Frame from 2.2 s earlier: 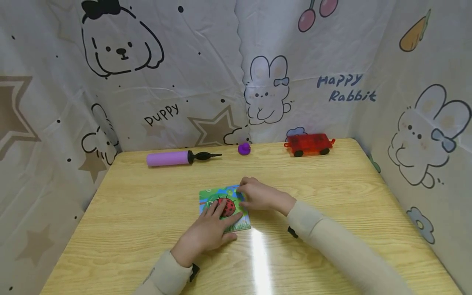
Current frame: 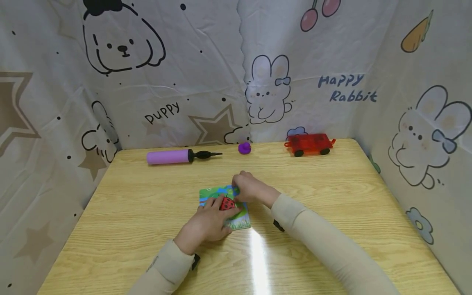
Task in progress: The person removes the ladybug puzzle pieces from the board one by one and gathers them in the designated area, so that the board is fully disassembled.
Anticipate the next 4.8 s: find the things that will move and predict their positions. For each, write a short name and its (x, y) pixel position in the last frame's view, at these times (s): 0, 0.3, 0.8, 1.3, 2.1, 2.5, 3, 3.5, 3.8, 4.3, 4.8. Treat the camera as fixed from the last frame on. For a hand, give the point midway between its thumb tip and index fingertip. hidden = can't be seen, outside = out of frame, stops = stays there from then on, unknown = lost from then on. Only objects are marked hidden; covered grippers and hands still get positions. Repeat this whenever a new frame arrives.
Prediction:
blue and green corner puzzle piece: (234, 192) (234, 191) (235, 191) (265, 188) (320, 187) stops
right hand: (234, 193) (233, 193) (236, 190) (264, 186) (316, 184) (318, 184) (318, 185) (296, 178) (265, 182) (228, 193) (225, 198)

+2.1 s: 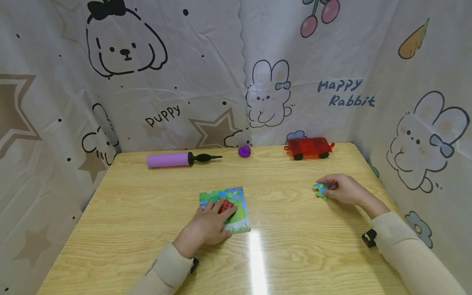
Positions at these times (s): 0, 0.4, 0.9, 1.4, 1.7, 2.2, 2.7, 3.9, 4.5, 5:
blue and green edge puzzle piece with red tips: (221, 195) (221, 195) (221, 195) (221, 195) (221, 195) (221, 195) (221, 195) (222, 195) (226, 192) (254, 186)
right hand: (316, 187) (318, 187) (318, 189) (296, 181) (265, 185) (229, 195) (226, 201) (224, 198) (229, 192) (254, 184)

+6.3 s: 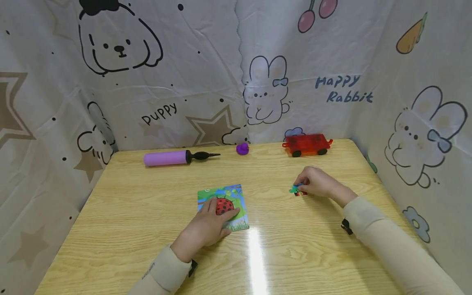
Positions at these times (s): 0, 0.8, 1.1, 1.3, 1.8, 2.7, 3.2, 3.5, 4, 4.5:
green corner puzzle piece: (206, 197) (206, 197) (206, 197) (206, 197) (206, 197) (205, 198) (206, 199) (206, 199) (208, 196) (237, 189)
right hand: (294, 187) (285, 180) (262, 180) (246, 186) (215, 198) (209, 203) (209, 199) (209, 199) (209, 195) (238, 186)

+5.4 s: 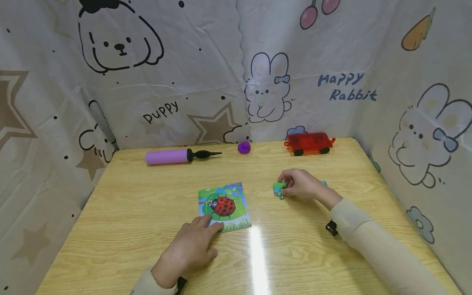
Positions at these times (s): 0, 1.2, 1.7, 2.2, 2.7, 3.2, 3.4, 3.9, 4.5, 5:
red and light green puzzle piece: (236, 206) (236, 206) (235, 206) (235, 205) (234, 205) (235, 204) (235, 205) (242, 204) (284, 201) (321, 207)
left hand: (221, 236) (224, 232) (228, 233) (231, 235) stops
right hand: (278, 188) (234, 203) (233, 209) (234, 208) (233, 206) (233, 206) (233, 208) (241, 205) (279, 199) (316, 203)

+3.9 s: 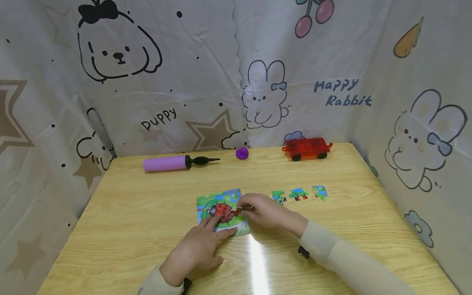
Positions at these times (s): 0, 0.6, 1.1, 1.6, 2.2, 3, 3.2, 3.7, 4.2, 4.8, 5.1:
red and light green puzzle piece: (240, 210) (282, 206) (320, 211) stops
red black-spotted puzzle piece: (221, 212) (221, 212) (221, 212) (221, 212) (221, 212) (221, 212) (221, 212) (220, 212) (219, 212) (220, 209) (225, 202)
right hand: (239, 210) (278, 204) (315, 207) (318, 205) (315, 204) (240, 198) (228, 203) (222, 215) (220, 212) (217, 207) (222, 201)

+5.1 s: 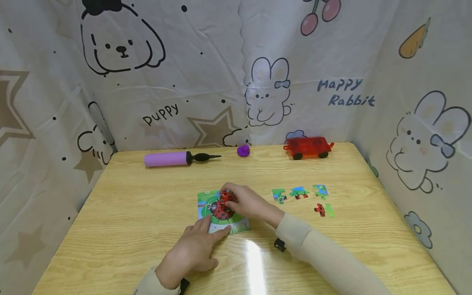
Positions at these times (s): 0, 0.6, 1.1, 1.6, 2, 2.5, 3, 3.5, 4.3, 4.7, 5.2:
red black-spotted puzzle piece: (226, 199) (255, 196) (287, 196) (303, 204) (303, 208) stops
right hand: (223, 198) (252, 191) (283, 192) (299, 200) (299, 203) (300, 207) (289, 202) (255, 198) (216, 213) stops

